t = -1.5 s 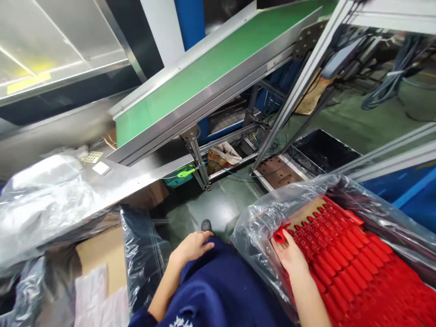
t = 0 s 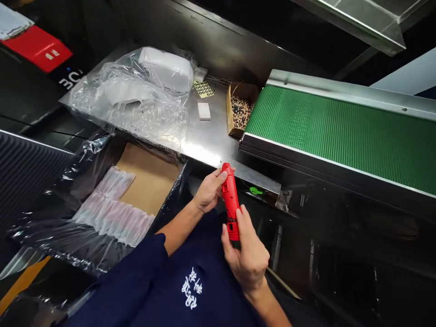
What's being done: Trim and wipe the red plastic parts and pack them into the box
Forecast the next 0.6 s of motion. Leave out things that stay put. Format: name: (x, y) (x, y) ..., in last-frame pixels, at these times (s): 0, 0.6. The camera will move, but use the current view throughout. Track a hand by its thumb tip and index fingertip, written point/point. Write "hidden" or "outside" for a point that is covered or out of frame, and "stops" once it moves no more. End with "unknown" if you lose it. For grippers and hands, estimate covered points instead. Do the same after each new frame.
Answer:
red plastic tool housing: (231, 202) (218, 204)
left hand: (231, 173)/(235, 171) (223, 167)/(235, 167)
right hand: (226, 226)/(241, 209) (206, 237)/(220, 220)

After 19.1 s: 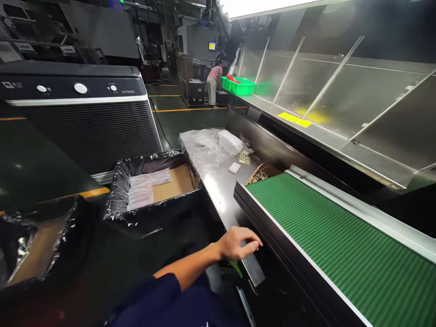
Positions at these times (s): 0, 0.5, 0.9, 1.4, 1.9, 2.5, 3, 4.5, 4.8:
red plastic tool housing: hidden hidden hidden (201, 212) (198, 206) (197, 203) (196, 200) (197, 205) (198, 207)

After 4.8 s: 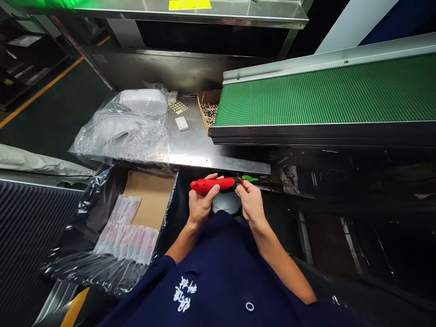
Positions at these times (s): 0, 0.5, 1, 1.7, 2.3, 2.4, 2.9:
red plastic tool housing: (217, 184) (212, 180) (171, 185) (195, 174) (212, 171) (213, 171) (198, 178)
left hand: (219, 185)/(215, 174) (204, 176)/(204, 170) (163, 185)/(166, 180) (187, 176)/(189, 169) (201, 173)/(206, 169) (204, 172)/(209, 169) (193, 171)/(204, 178)
right hand: (235, 184)/(232, 183) (243, 179)/(242, 182) (206, 150)/(207, 153) (211, 172)/(211, 159) (225, 178)/(233, 166) (223, 185)/(232, 173) (241, 187)/(241, 177)

